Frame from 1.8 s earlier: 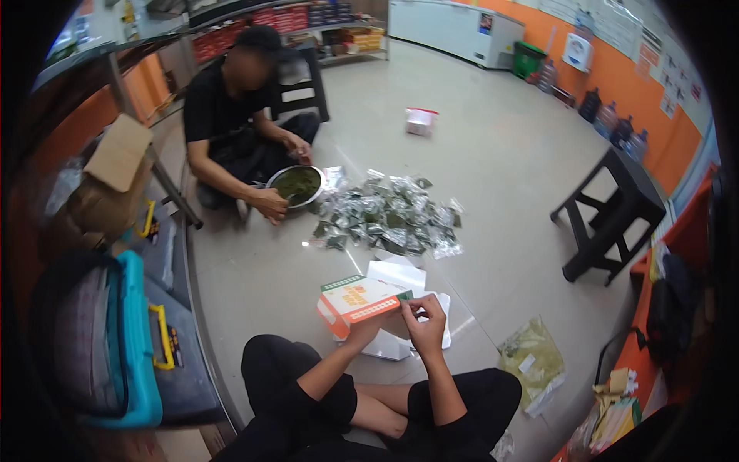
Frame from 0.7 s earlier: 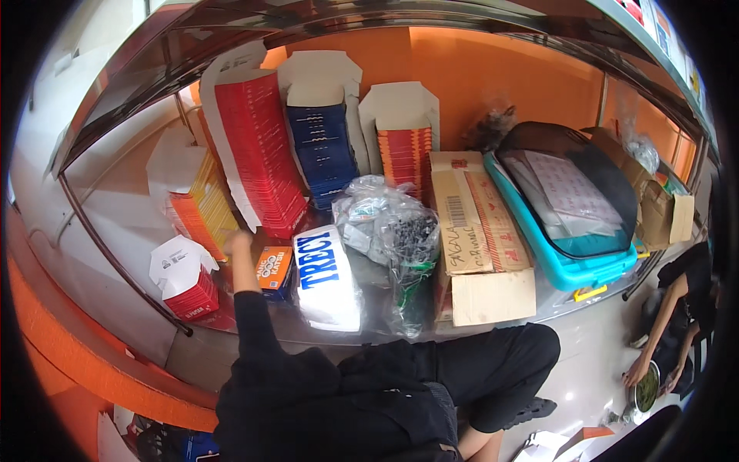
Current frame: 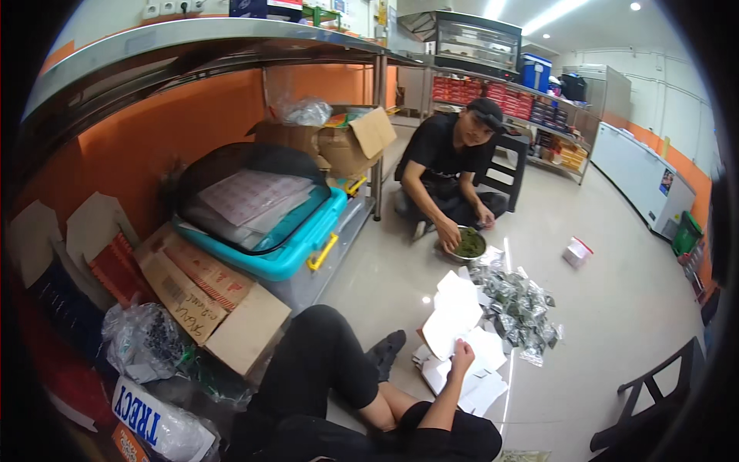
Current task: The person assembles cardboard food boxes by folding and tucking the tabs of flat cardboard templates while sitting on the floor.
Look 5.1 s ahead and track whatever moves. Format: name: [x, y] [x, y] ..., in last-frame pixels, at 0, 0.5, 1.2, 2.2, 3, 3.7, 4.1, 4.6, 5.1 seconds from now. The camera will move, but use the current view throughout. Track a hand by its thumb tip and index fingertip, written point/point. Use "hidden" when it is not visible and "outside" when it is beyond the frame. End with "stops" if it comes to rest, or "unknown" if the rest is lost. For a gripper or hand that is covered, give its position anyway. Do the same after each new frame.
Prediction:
orange, green and white cardboard food box: [453, 316] [443, 319] [474, 341] [443, 338] [487, 351] [488, 277] [478, 317] [466, 328] [472, 327]
left hand: [118, 374]/[98, 368] [148, 333]/[136, 327] [386, 443]/[370, 439] [384, 438]/[383, 444] [351, 416]/[373, 428] [495, 313]/[489, 293] [484, 323]/[484, 321] [473, 344]/[480, 333] [481, 347]/[484, 341]
right hand: [461, 339]/[455, 344] [453, 339]/[450, 345] [482, 365]/[479, 367] [455, 369]/[452, 375] [476, 412]/[470, 419] [496, 348]/[497, 348] stops

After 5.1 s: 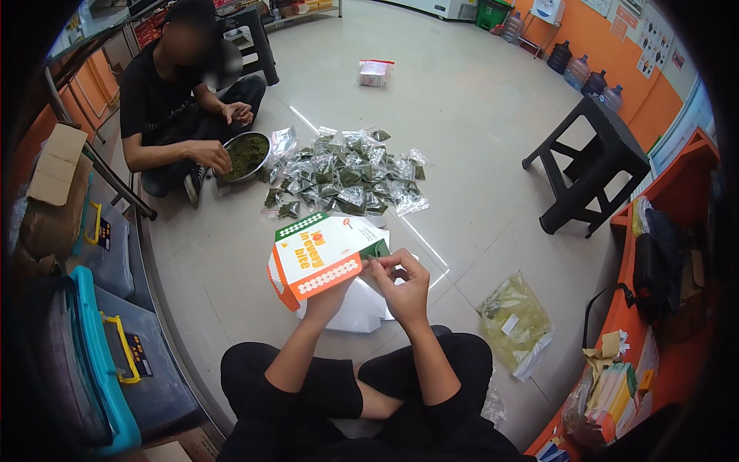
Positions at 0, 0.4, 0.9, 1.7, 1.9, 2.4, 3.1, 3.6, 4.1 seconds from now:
orange, green and white cardboard food box: [328, 259] [328, 262] [325, 262] [327, 270] [327, 273] [323, 292] [384, 238] [395, 274] [413, 270]
left hand: [360, 268]/[356, 256] [358, 272]/[353, 260] [358, 275]/[351, 258] [360, 277]/[349, 249] [357, 280]/[346, 252] [353, 290]/[345, 264] [340, 262]/[318, 233] [348, 275]/[374, 244] [359, 274]/[384, 255]
right hand: [375, 264]/[376, 264] [375, 267]/[377, 268] [378, 271]/[382, 274] [373, 274]/[377, 275] [374, 274]/[377, 272] [378, 282]/[381, 280] [396, 259]/[390, 270] [403, 245]/[388, 263] [409, 251]/[406, 256]

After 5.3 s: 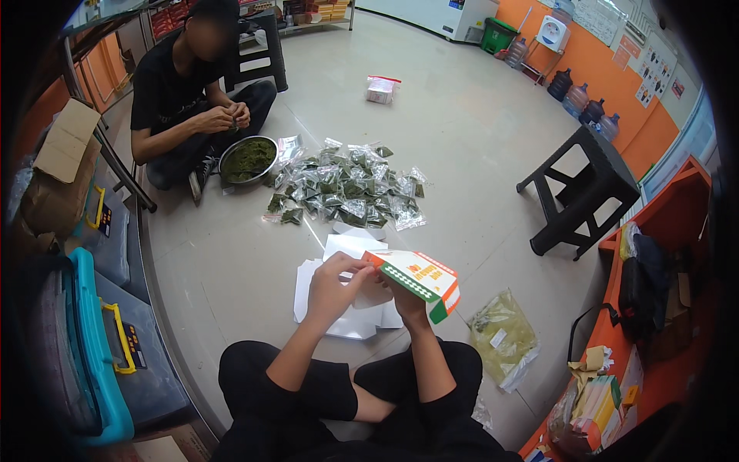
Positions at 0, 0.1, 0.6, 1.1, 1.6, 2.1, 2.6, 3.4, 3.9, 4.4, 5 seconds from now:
orange, green and white cardboard food box: [406, 283] [405, 283] [406, 283] [412, 290] [410, 288] [411, 292] [382, 294] [365, 284] [351, 280] [334, 271] [346, 264]
left hand: [369, 270]/[368, 265] [369, 269]/[367, 265] [368, 272]/[369, 267] [365, 270]/[367, 266] [363, 275]/[363, 271] [364, 281]/[364, 277] [353, 273]/[354, 268] [348, 259]/[326, 250] [360, 260]/[361, 256] [365, 269]/[362, 265] [368, 265]/[367, 261]
right hand: [383, 271]/[380, 267] [382, 270]/[381, 266] [383, 273]/[381, 263] [386, 271]/[385, 261] [382, 275]/[383, 264] [386, 281]/[387, 270] [371, 290]/[373, 278] [399, 265]/[398, 257] [383, 265]/[381, 266] stops

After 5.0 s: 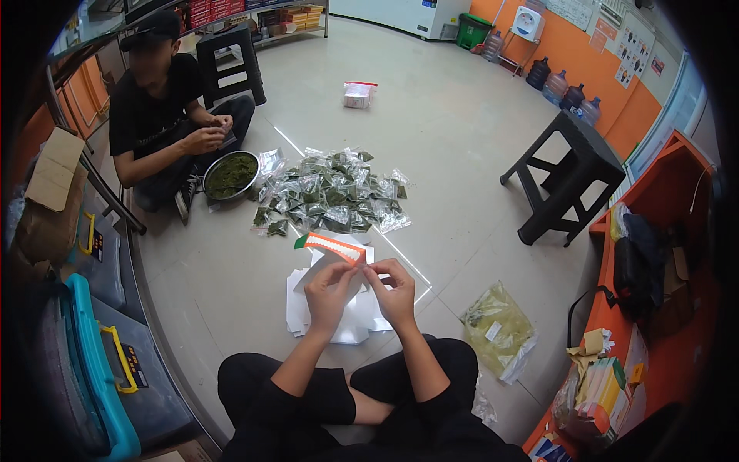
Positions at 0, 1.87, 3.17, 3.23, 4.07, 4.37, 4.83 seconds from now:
orange, green and white cardboard food box: [330, 270] [335, 274] [355, 281] [351, 282] [347, 303] [345, 299] [350, 295]
left hand: [351, 270]/[351, 266] [351, 276]/[353, 266] [331, 263]/[314, 249] [324, 259]/[304, 240] [342, 291]/[363, 255] [340, 290]/[371, 261] [352, 286]/[374, 265]
right hand: [367, 271]/[367, 269] [363, 279]/[365, 277] [402, 265]/[406, 272] [401, 263]/[405, 271] [385, 260]/[368, 272] [381, 265]/[374, 269] [386, 262]/[386, 272]

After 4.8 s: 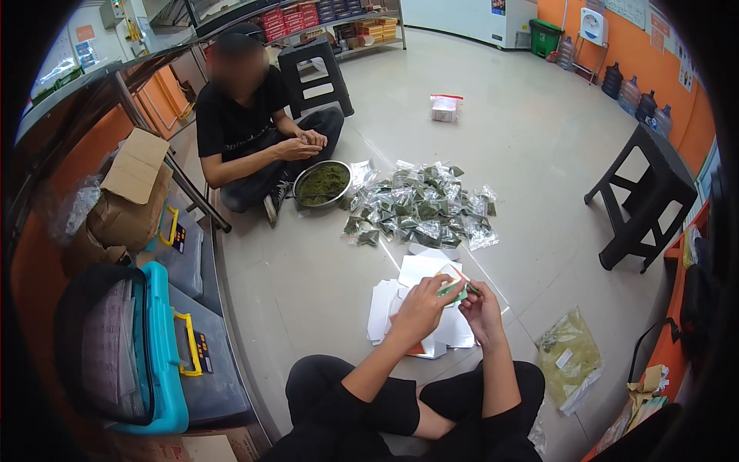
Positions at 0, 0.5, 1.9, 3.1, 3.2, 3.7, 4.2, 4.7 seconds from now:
orange, green and white cardboard food box: [436, 310] [445, 319] [469, 308] [450, 332] stops
left hand: [440, 300]/[464, 281] [444, 285]/[442, 281] [451, 293]/[449, 289] [424, 325]/[422, 321] stops
right hand: [475, 280]/[474, 290] [456, 289]/[461, 291] [457, 289]/[466, 292] [433, 323]/[437, 319] stops

